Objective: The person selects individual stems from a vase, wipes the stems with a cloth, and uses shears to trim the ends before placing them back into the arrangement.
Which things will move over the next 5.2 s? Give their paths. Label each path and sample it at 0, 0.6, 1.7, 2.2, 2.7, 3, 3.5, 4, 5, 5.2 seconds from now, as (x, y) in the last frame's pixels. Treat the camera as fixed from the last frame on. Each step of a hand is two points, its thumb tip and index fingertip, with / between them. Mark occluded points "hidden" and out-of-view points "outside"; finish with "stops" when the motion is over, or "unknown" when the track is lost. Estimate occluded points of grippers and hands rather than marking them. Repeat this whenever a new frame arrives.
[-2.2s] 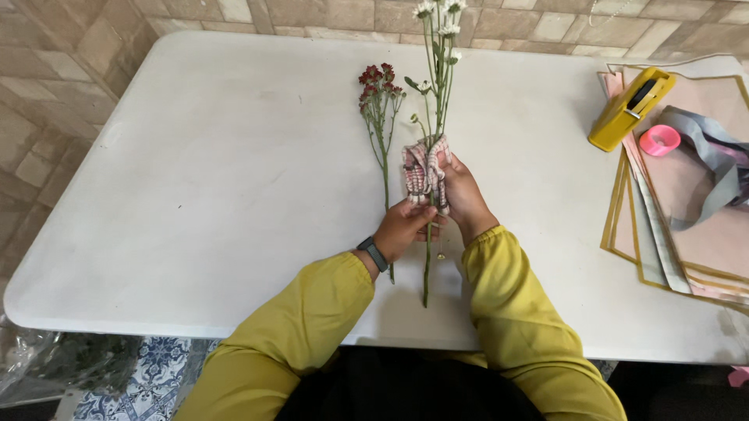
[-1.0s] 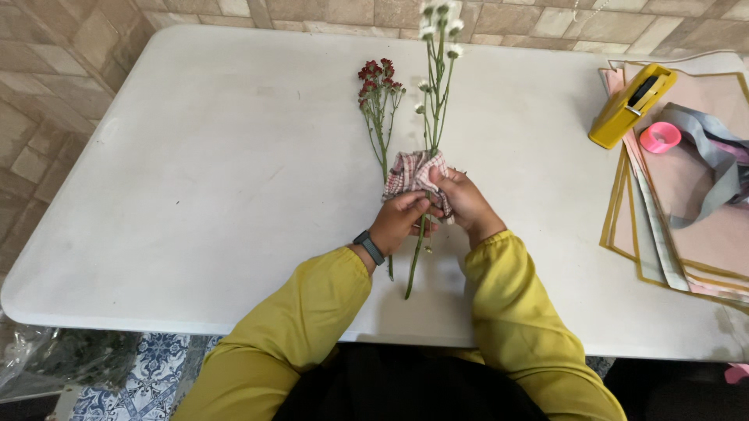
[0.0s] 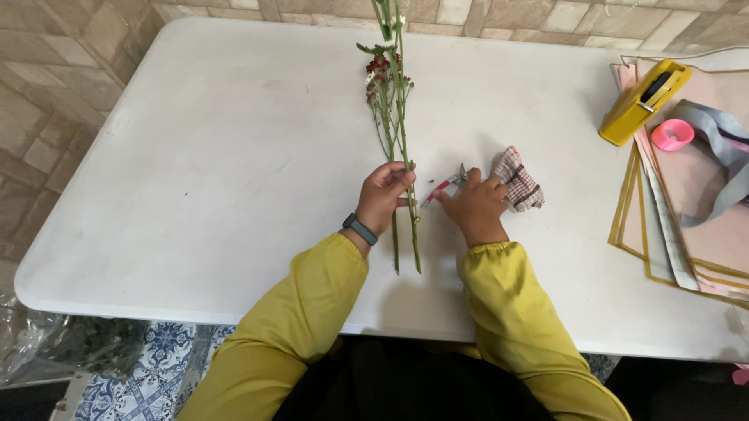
white flower stem: (401, 131) (399, 130) (428, 141) (401, 125) (405, 129) (406, 133) (404, 131) (399, 129) (398, 131) (393, 134)
red-handled shears: (452, 184) (478, 185) (509, 184) (482, 179) (485, 192) (491, 194) (463, 203) (462, 171) (428, 201) (427, 201)
left hand: (413, 172)/(411, 166) (407, 171)/(407, 166) (434, 195)/(432, 174) (413, 173)/(410, 154) (409, 176)/(412, 150) (409, 178)/(413, 151) (409, 177)/(410, 151) (409, 176)/(408, 150) (405, 173)/(403, 148) (402, 172)/(403, 147)
right hand: (436, 193)/(476, 176) (491, 178)/(487, 174) (445, 167)/(444, 143) (477, 195)/(502, 178) (478, 207)/(502, 182) (484, 219)/(506, 193) (467, 203)/(462, 202) (480, 192)/(471, 183) (426, 223)/(426, 189) (423, 224)/(424, 187)

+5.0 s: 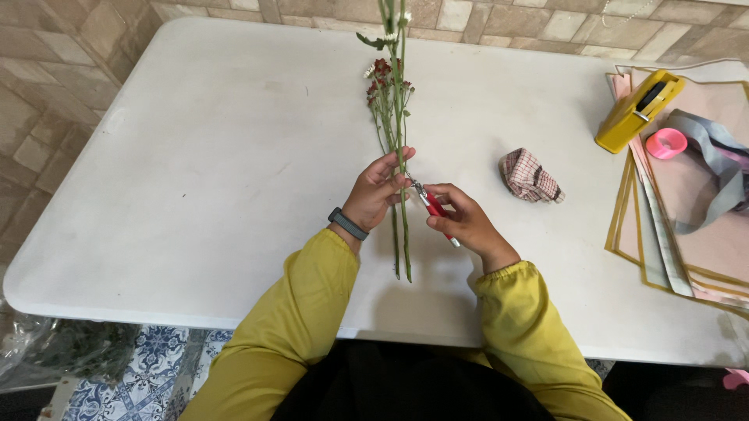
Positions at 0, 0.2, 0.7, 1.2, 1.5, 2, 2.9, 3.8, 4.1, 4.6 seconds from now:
white flower stem: (399, 132) (394, 136) (399, 141) (392, 138) (391, 138) (404, 139) (414, 140) (347, 119) (351, 121) (359, 116)
red-handled shears: (429, 202) (428, 203) (426, 192) (428, 192) (428, 192) (453, 192) (480, 190) (448, 205) stops
left hand: (406, 175)/(404, 150) (403, 173)/(404, 149) (400, 174)/(410, 151) (402, 173)/(407, 149) (404, 175)/(405, 150) (413, 183)/(414, 157) (417, 185)/(416, 163) (393, 162)/(381, 142) (401, 169)/(374, 140) (407, 171)/(374, 136)
right hand: (426, 224)/(426, 190) (423, 225)/(424, 188) (421, 223)/(426, 182) (422, 218)/(428, 180) (422, 215)/(428, 180) (451, 201)/(440, 173) (464, 200)/(478, 197) (430, 217)/(438, 205) (430, 214)/(433, 203) (422, 217)/(431, 207)

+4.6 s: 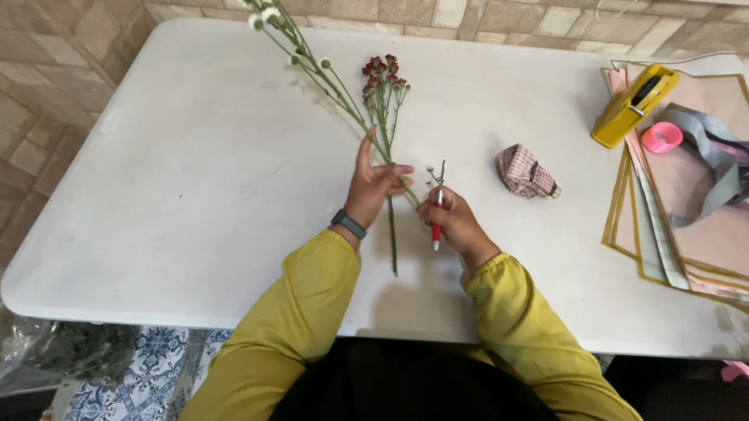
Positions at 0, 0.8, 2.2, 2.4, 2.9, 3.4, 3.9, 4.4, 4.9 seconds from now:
white flower stem: (353, 113) (307, 99) (294, 105) (294, 105) (312, 103) (420, 129) (437, 140) (389, 165) (385, 167)
red-handled shears: (439, 203) (439, 211) (423, 222) (422, 222) (423, 222) (455, 194) (452, 196) (424, 213) (408, 229)
left hand: (402, 168)/(369, 134) (387, 160)/(336, 123) (373, 153)/(322, 128) (373, 153)/(322, 128) (386, 162)/(340, 130) (438, 220)/(419, 160) (445, 233)/(437, 169) (389, 162)/(381, 144) (374, 153)/(352, 136)
right hand: (419, 214)/(427, 203) (420, 218)/(421, 199) (410, 230)/(405, 225) (408, 231)/(405, 226) (410, 230)/(412, 226) (435, 193)/(440, 184) (432, 204)/(440, 194) (407, 228)/(409, 215) (397, 244)/(399, 232)

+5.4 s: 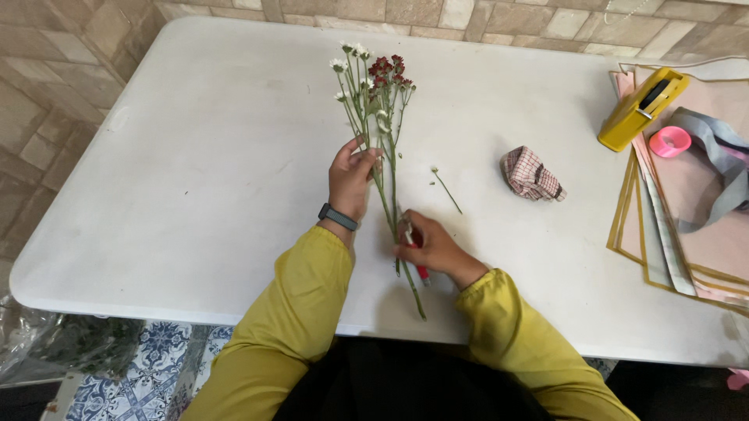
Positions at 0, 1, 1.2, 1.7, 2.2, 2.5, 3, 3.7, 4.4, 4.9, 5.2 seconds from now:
white flower stem: (378, 178) (409, 197) stops
red-handled shears: (412, 239) (444, 183) (448, 182) (451, 181) stops
left hand: (374, 152)/(364, 138) (415, 179)/(411, 163) (418, 180)/(413, 164) (420, 183)/(416, 166) stops
right hand: (393, 252)/(398, 234) (429, 197)/(449, 169) (433, 194)/(452, 171) (434, 191)/(457, 169) (435, 191)/(458, 169) (433, 191)/(455, 170) (434, 191)/(458, 169) (435, 191)/(459, 168) (437, 192)/(460, 169) (439, 192)/(461, 168) (444, 191)/(462, 165)

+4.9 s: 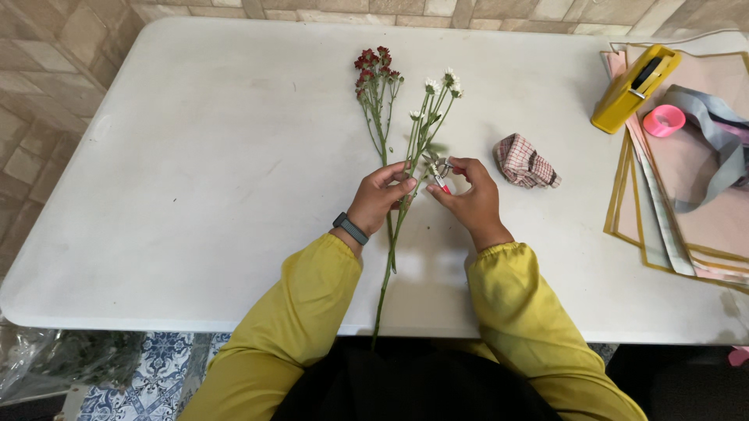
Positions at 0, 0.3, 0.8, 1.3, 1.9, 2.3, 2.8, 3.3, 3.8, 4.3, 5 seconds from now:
white flower stem: (405, 196) (406, 196) (407, 198) (410, 208) (402, 207) (395, 202) (394, 203) (395, 204) (395, 209) (409, 213) (388, 204)
red-handled shears: (444, 172) (444, 173) (474, 171) (455, 175) (436, 180) (440, 174) (431, 171) (430, 170) (426, 173) (443, 173) (441, 174)
left hand: (413, 181)/(409, 164) (413, 181)/(409, 165) (417, 183)/(411, 165) (422, 192)/(406, 153) (416, 168)/(420, 152) (404, 155)/(404, 147) (400, 158)/(398, 155) (405, 161)/(403, 158) (403, 166)/(403, 161) stops
right hand: (431, 187)/(452, 162) (436, 186)/(452, 159) (457, 173)/(462, 152) (441, 179)/(440, 153) (419, 190)/(421, 159) (435, 189)/(449, 158) (436, 186)/(442, 158) (436, 184)/(442, 160) (433, 187)/(437, 162) (433, 191)/(447, 159) (433, 188)/(450, 165)

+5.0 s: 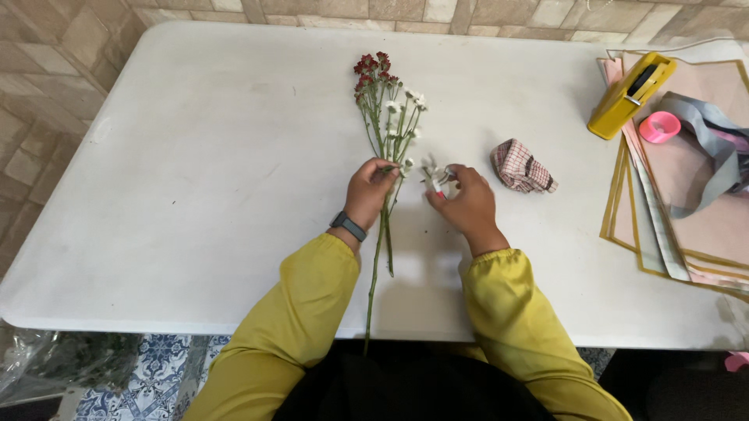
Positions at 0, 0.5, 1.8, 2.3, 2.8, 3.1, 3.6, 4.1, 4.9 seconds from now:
white flower stem: (386, 208) (400, 221) (401, 215) (402, 214) (399, 214) (395, 214) (398, 217) stops
red-handled shears: (439, 179) (432, 181) (443, 159) (443, 159) (453, 157) (437, 175) (433, 170) (433, 173) (463, 175)
left hand: (397, 171)/(395, 165) (413, 188)/(416, 180) (416, 173)/(414, 152) (419, 155)/(419, 150) (412, 155)/(411, 152) (407, 154)/(407, 151) (412, 158)/(412, 156) (412, 161)/(413, 160) (395, 155)/(395, 155)
right hand: (431, 193)/(448, 170) (416, 190)/(425, 174) (423, 159)/(438, 152) (424, 160)/(439, 151) (434, 165)/(452, 146) (438, 188)/(441, 155) (437, 183)/(440, 152) (442, 184)/(438, 158) (451, 188)/(472, 169)

